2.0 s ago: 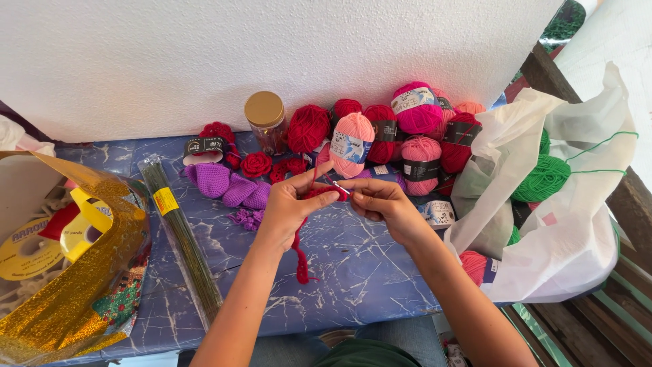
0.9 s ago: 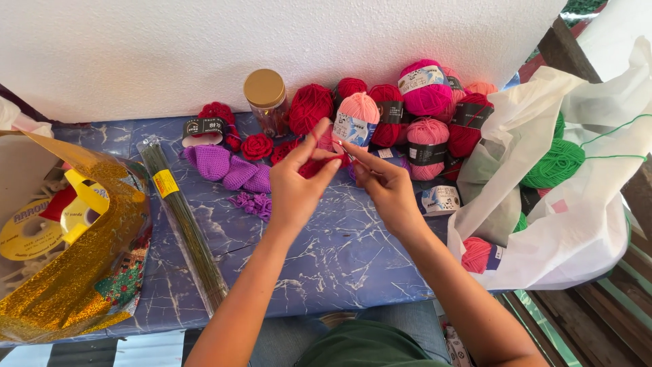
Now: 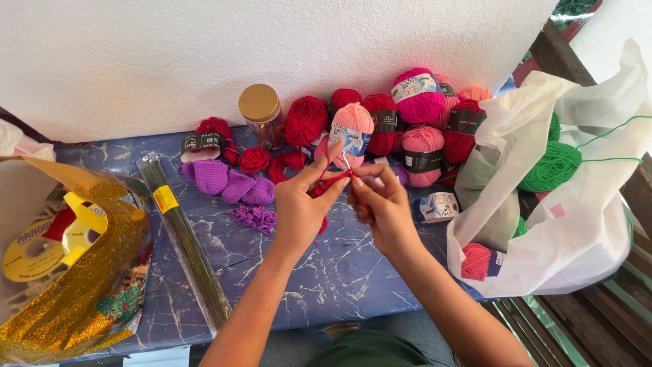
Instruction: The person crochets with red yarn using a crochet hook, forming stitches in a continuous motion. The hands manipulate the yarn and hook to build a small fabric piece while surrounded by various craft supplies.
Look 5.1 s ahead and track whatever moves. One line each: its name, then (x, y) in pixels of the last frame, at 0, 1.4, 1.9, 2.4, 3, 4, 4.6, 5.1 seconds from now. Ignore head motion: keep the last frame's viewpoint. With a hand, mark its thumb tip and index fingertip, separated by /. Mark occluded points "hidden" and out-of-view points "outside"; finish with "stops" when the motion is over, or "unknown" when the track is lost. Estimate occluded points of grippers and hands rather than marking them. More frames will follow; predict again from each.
crochet hook with orange handle: (350, 172) (351, 168) (355, 177) (354, 183) (356, 185) (348, 179) stops
left hand: (347, 179)/(337, 139) (334, 174)/(321, 150) (337, 181)/(327, 158) (350, 186)/(350, 161) (346, 190)/(349, 165) (342, 183)/(340, 159) (334, 182)/(323, 161) (343, 185)/(338, 163)
right hand: (356, 179)/(357, 172) (370, 178)/(355, 166) (365, 184)/(350, 167) (356, 184)/(350, 174) (363, 191)/(349, 168) (352, 188)/(347, 178) (355, 187)/(339, 171) (351, 183)/(350, 171)

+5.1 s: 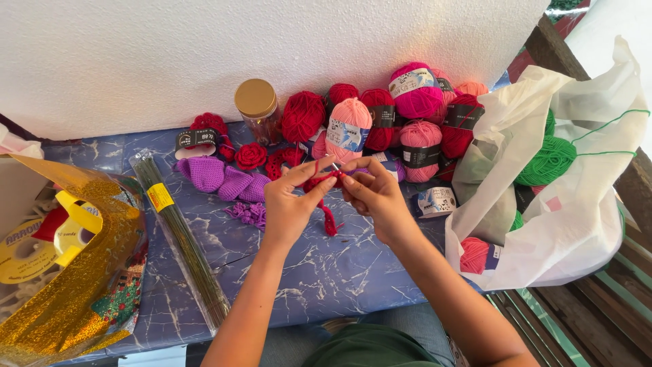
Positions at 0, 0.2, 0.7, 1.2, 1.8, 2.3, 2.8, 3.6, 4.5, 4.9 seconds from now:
crochet hook with orange handle: (341, 175) (353, 177) (352, 178) (346, 180) (338, 171) (345, 183) (347, 178) (349, 188) (353, 172) (337, 175)
red crocheted strip: (320, 183) (313, 181) (315, 181) (310, 189) (314, 194) (311, 188) (310, 195) (316, 190) (326, 195) (312, 181)
left hand: (338, 181)/(332, 158) (332, 177)/(321, 150) (332, 180)/(322, 151) (332, 184)/(320, 151) (329, 180)/(317, 151) (333, 188)/(331, 152) (326, 182)/(311, 144) (336, 191)/(323, 148) (332, 186)/(325, 150) (328, 181)/(317, 153)
right hand: (345, 178)/(345, 166) (349, 181)/(345, 162) (354, 184)/(345, 166) (352, 186)/(339, 166) (354, 183)/(343, 169) (351, 188)/(338, 166) (352, 186)/(343, 169) (358, 188)/(339, 170) (353, 180)/(346, 162) (365, 181)/(343, 178)

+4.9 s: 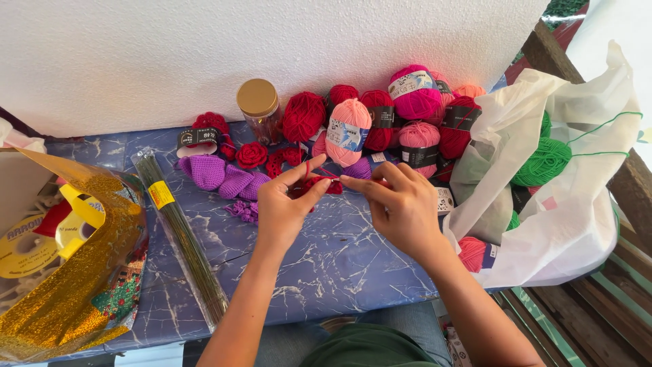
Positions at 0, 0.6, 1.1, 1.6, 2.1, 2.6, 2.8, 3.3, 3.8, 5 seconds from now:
crochet hook with orange handle: (339, 178) (335, 175) (346, 183) (353, 183) (343, 176) (343, 188) (350, 184) (353, 184) (357, 187) (344, 189)
red crocheted strip: (314, 185) (308, 191) (310, 187) (315, 198) (310, 188) (315, 205) (310, 193) (318, 188) (321, 195) (304, 197)
left hand: (330, 184)/(320, 156) (317, 177)/(314, 151) (332, 185)/(321, 159) (330, 185)/(317, 155) (326, 188)/(320, 167) (340, 192)/(345, 179) (332, 188)/(317, 154) (341, 195)/(331, 166) (346, 200)/(333, 162) (334, 190)/(324, 157)
right hand: (367, 185)/(346, 181) (358, 190)/(336, 179) (353, 187)/(337, 173) (351, 186)/(348, 169) (359, 192)/(343, 176) (350, 190)/(345, 180) (350, 191)/(357, 175) (361, 189)/(346, 180) (349, 197)/(351, 195) (368, 194)/(349, 196)

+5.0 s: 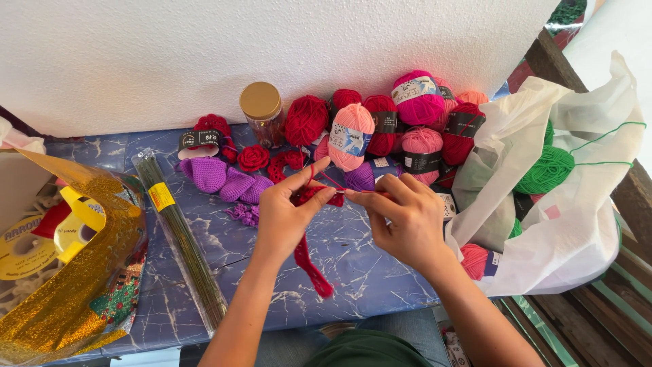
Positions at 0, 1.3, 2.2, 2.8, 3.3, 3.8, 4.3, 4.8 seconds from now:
red crocheted strip: (305, 199) (317, 199) (308, 201) (304, 200) (325, 195) (323, 199) (328, 226) (319, 196)
left hand: (334, 192)/(326, 159) (340, 196)/(344, 169) (340, 196)/(342, 176) (333, 193)/(325, 164) (340, 203)/(331, 168) (344, 206)/(334, 170) (339, 190)/(346, 188) (339, 201)/(328, 164)
right hand: (369, 197)/(350, 198) (352, 194)/(351, 183) (352, 197)/(337, 183) (362, 191)/(347, 179) (355, 198)/(345, 194) (359, 193)/(349, 177) (347, 199)/(341, 178) (357, 189)/(348, 171)

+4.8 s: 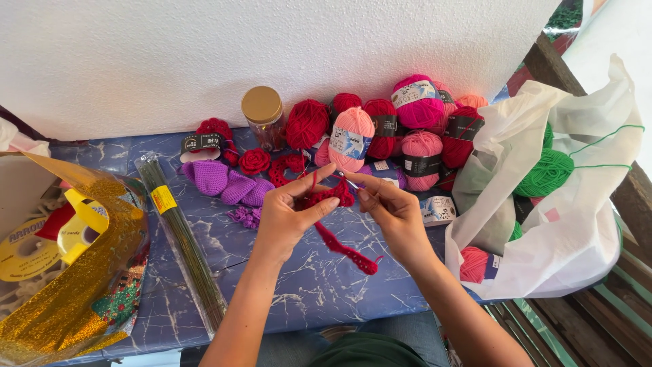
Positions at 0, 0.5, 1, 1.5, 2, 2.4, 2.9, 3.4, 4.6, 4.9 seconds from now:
crochet hook with orange handle: (357, 189) (354, 193) (365, 198) (375, 203) (366, 195) (360, 194) (354, 206) (355, 197) (366, 192) (357, 199)
red crocheted strip: (321, 199) (319, 207) (320, 209) (319, 214) (315, 216) (317, 214) (320, 212) (320, 202) stops
left hand: (340, 205)/(330, 167) (341, 209)/(328, 157) (353, 210)/(349, 190) (357, 221)/(355, 206) (338, 204)/(338, 183) (344, 208)/(341, 185) (343, 194)/(344, 184) (349, 182)/(347, 176) (349, 211)/(346, 162) (347, 209)/(343, 169)
right hand: (358, 193)/(349, 174) (363, 194)/(345, 171) (354, 204)/(350, 184) (354, 202)/(351, 198) (374, 195)/(359, 175) (365, 195)/(353, 179) (397, 254)/(408, 236) unknown

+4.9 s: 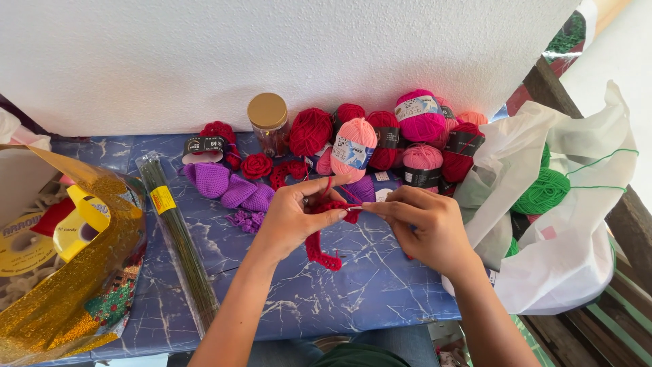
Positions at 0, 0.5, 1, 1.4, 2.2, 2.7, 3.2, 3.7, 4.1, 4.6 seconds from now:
crochet hook with orange handle: (360, 208) (353, 196) (359, 204) (356, 210) (364, 214) (353, 207) (359, 213) (352, 211) (352, 213) (354, 206)
red crocheted strip: (320, 211) (330, 210) (319, 205) (325, 215) (319, 215) (319, 213) (319, 217) (322, 212) (324, 212) (336, 218)
left hand: (349, 217)/(346, 179) (350, 205)/(339, 159) (343, 204)/(336, 165) (349, 214)/(356, 183) (339, 218)/(343, 192) (343, 221)/(341, 192) (340, 228)/(343, 201) (346, 222)/(346, 186) (344, 219)/(337, 176) (349, 222)/(343, 180)
right hand: (382, 206)/(367, 208) (362, 205)/(368, 192) (368, 212)/(350, 202) (362, 210)/(353, 201) (374, 212)/(361, 207) (373, 210)/(360, 204) (364, 213)/(352, 208) (362, 214)/(347, 199) (363, 219)/(346, 204) (363, 212)/(346, 195)

